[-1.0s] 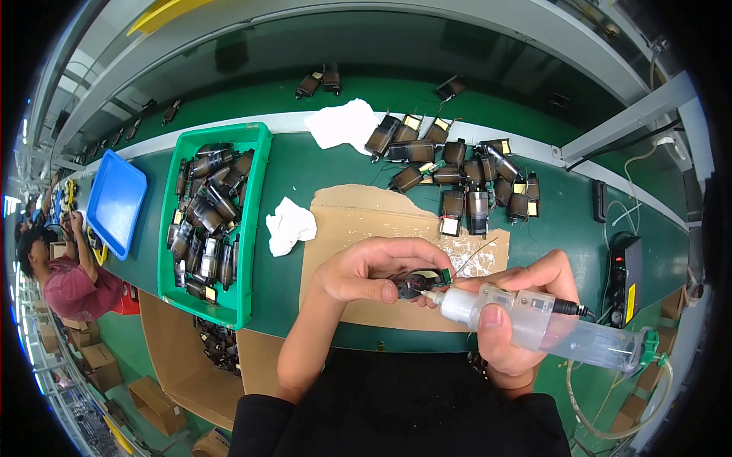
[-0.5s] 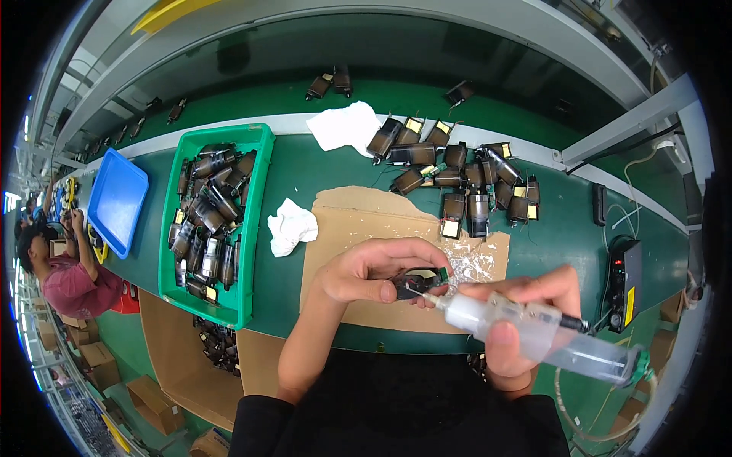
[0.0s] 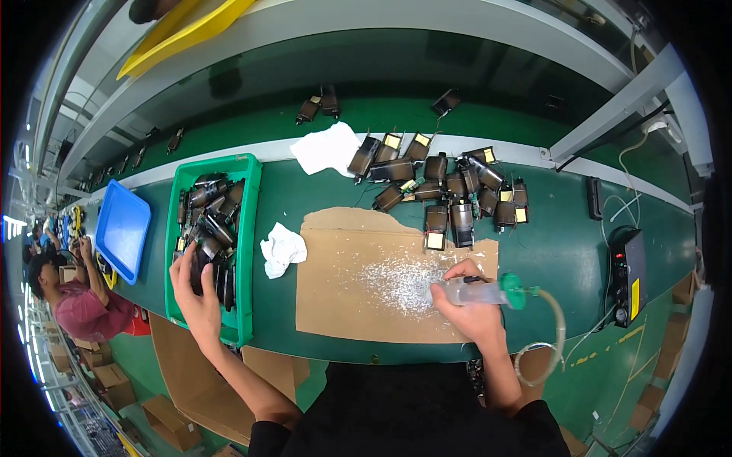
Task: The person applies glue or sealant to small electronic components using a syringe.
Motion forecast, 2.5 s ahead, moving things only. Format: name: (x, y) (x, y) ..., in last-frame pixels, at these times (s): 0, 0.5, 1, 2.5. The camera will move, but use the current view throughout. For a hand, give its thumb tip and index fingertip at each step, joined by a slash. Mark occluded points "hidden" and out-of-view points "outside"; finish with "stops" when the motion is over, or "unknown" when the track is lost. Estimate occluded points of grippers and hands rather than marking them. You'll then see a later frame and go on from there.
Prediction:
clear glue syringe with green cap and hose: (475, 294) (475, 286) (459, 294) (479, 262)
dark electronic component with wire: (446, 102) (446, 102) (469, 102) hidden
left hand: (209, 269)/(196, 246) (298, 131)/(277, 110) (483, 113)/(460, 83) (490, 273)/(496, 248)
right hand: (435, 289)/(452, 280) (432, 289)/(447, 281) (430, 292)/(441, 280) (457, 346)/(458, 335)

